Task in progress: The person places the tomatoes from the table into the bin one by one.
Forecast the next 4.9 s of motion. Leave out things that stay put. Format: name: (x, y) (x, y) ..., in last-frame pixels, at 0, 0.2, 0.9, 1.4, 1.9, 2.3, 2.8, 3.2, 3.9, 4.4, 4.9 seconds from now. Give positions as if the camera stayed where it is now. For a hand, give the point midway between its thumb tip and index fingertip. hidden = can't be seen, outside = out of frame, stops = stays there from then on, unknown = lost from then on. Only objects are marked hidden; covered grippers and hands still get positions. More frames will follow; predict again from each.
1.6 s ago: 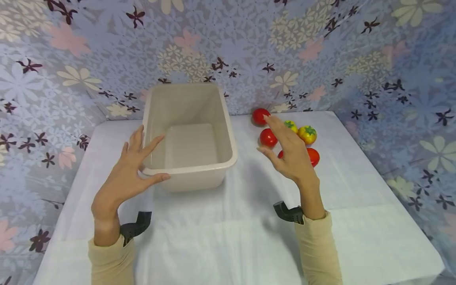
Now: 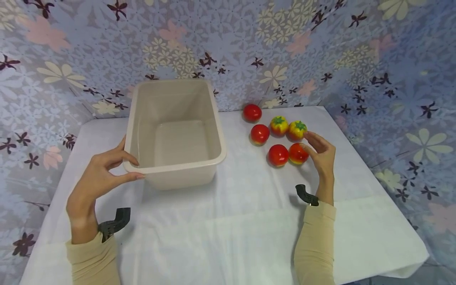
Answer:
red and yellow tomato: (299, 154) (299, 154) (299, 153) (299, 153) (299, 147) (294, 144) (292, 141) (284, 137) (264, 136) (250, 137) (245, 136)
right hand: (309, 138) (310, 141) (302, 150) (301, 149) (303, 141) (299, 137) (297, 135) (289, 130) (270, 130) (257, 130) (252, 131)

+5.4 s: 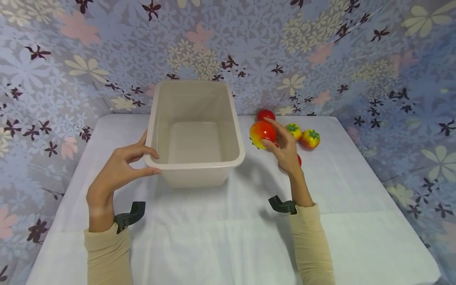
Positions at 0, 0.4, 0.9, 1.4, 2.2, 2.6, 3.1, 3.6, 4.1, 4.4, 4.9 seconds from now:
red and yellow tomato: (263, 135) (254, 129) (239, 126) (230, 126) (225, 129) (211, 124) stops
right hand: (268, 129) (258, 123) (245, 121) (232, 125) (226, 130) (226, 130) (236, 131) (262, 130) (295, 127) (310, 136) (306, 147)

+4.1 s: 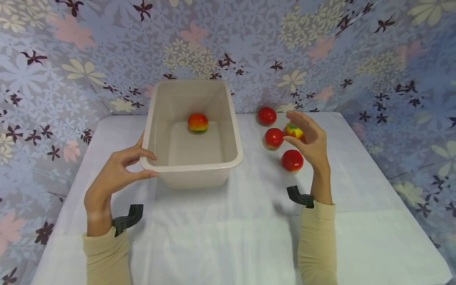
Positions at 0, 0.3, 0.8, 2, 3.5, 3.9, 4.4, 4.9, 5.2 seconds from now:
red and yellow tomato: (292, 161) (292, 161) (292, 161) (294, 161) (287, 151) (281, 143) (275, 136) (269, 131) (264, 126)
right hand: (294, 125) (311, 134) (308, 145) (297, 155) (292, 148) (287, 140) (283, 132) (278, 127) (273, 122)

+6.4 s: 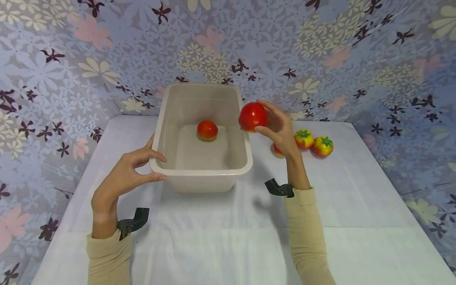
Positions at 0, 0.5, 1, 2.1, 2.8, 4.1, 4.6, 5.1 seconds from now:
red and yellow tomato: (253, 118) (237, 124) (233, 127) (196, 168) stops
right hand: (262, 115) (246, 121) (239, 126) (239, 132) (243, 133) (275, 130) (283, 130) (291, 136)

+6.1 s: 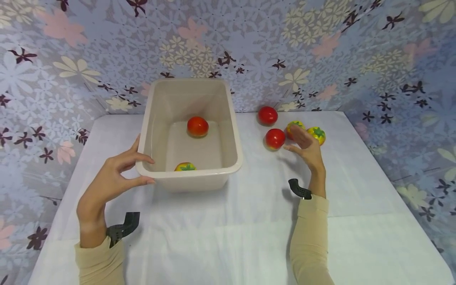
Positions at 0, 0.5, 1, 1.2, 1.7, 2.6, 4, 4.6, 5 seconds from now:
red and yellow tomato: (275, 139) (275, 139) (276, 139) (276, 139) (274, 139) (269, 131) (259, 123) (256, 119) (249, 119)
right hand: (293, 137) (286, 140) (284, 138) (285, 138) (284, 137) (279, 130) (270, 121) (267, 118) (262, 120)

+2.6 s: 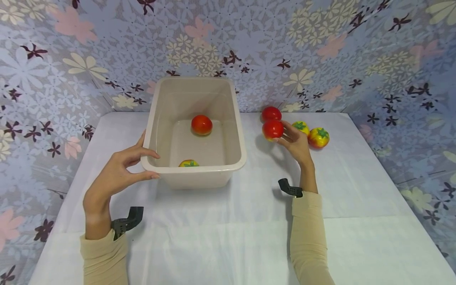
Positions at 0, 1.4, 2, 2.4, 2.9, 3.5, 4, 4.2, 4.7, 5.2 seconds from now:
red and yellow tomato: (273, 131) (263, 122) (260, 118) (254, 118) (242, 122) (234, 125) (230, 127) (229, 128) (227, 131) (220, 161)
right hand: (283, 129) (274, 121) (272, 118) (267, 119) (255, 123) (248, 126) (244, 128) (242, 129) (242, 129) (248, 127)

